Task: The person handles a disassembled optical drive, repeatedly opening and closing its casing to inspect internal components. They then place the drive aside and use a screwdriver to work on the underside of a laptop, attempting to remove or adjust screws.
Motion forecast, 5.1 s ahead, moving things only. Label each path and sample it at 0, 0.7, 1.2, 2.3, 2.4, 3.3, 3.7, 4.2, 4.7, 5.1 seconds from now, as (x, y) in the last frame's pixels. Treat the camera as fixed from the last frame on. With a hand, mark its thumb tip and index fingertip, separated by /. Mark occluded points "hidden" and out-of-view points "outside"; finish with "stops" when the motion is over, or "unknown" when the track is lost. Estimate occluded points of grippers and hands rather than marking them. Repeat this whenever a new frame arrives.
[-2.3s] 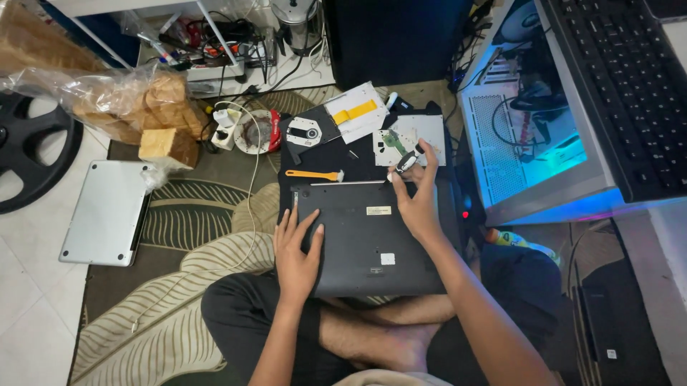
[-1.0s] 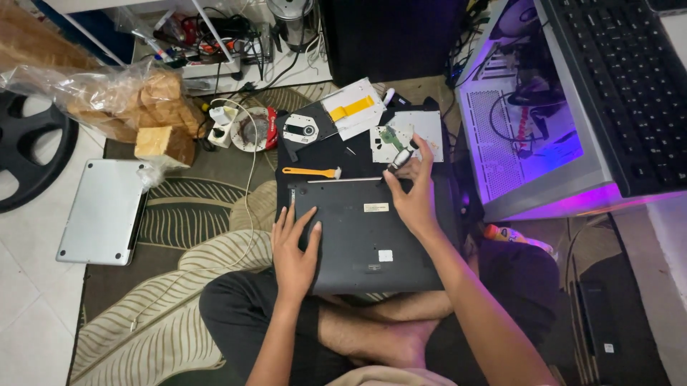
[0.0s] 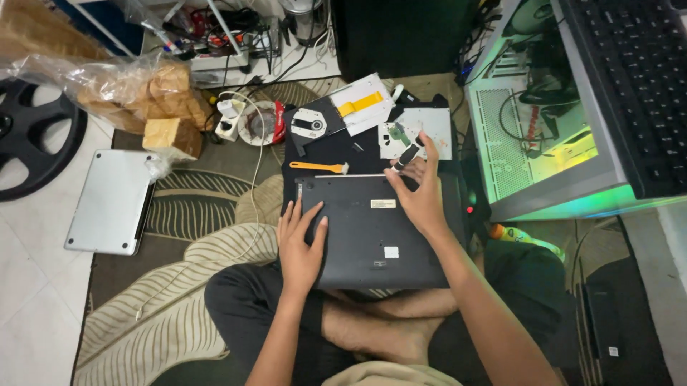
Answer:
black and silver screwdriver: (407, 157) (347, 156) (344, 159) (343, 161) (344, 159) (344, 160) (345, 160) (342, 160) (319, 155) (307, 159)
left hand: (325, 220)/(323, 204) (325, 220)/(315, 196) (327, 222)/(316, 198) (328, 221)/(318, 197) (328, 221)/(317, 197) (328, 221)/(318, 197) (328, 223)/(318, 197) (344, 228)/(324, 199) stops
right hand: (389, 173)/(425, 134) (335, 169)/(358, 130) (330, 173)/(352, 132) (328, 176)/(349, 138) (334, 173)/(351, 137) (335, 173)/(350, 135) (331, 174)/(352, 136) (335, 173)/(350, 134) (311, 170)/(330, 130) (299, 172)/(309, 135)

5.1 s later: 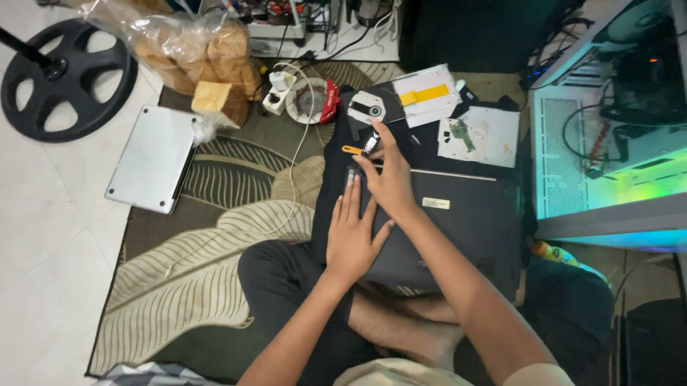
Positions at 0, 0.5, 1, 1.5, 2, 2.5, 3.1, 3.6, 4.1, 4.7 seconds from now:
black and silver screwdriver: (370, 145) (377, 142) (378, 143) (377, 145) (376, 145) (375, 145) (453, 161) (458, 234) (441, 252) (435, 248)
right hand: (359, 157)/(378, 120) (366, 157)/(390, 118) (367, 158)/(389, 118) (363, 157)/(387, 118) (353, 161)/(385, 117) (362, 162)/(387, 119) (434, 168)/(482, 137) (443, 243)/(479, 216) (425, 252)/(442, 239) (436, 252)/(434, 250)

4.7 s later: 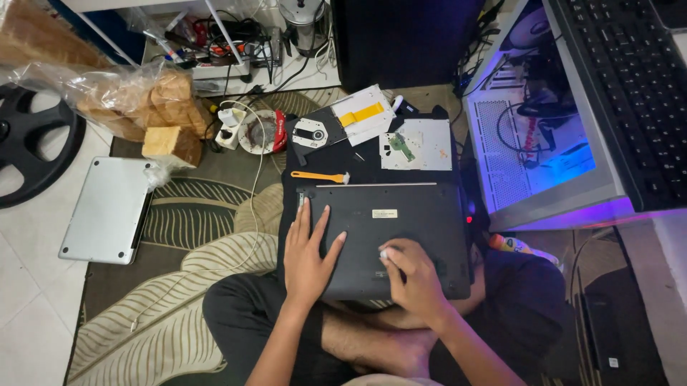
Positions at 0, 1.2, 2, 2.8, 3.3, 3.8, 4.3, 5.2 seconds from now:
black and silver screwdriver: (385, 254) (386, 255) (515, 260) (477, 252) stops
left hand: (342, 237)/(327, 207) (345, 234)/(329, 207) (340, 233)/(328, 209) (339, 235)/(329, 210) (348, 258)/(354, 244) stops
right hand: (386, 258)/(384, 256) (384, 258)/(387, 251) (493, 262)/(556, 258) (463, 252)/(495, 235) (453, 258)/(493, 239) (468, 258)/(496, 240) (454, 253)/(488, 237) (466, 255)/(491, 235)

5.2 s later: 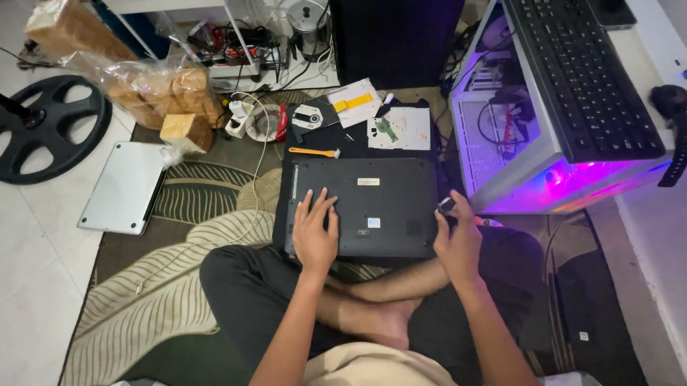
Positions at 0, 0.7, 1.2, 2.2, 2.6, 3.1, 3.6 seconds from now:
left hand: (332, 207)/(336, 199) (329, 209)/(333, 200) (328, 209)/(332, 200) (337, 273)/(312, 265) (350, 272)/(319, 254) (341, 272)/(336, 254) (345, 270)/(330, 250)

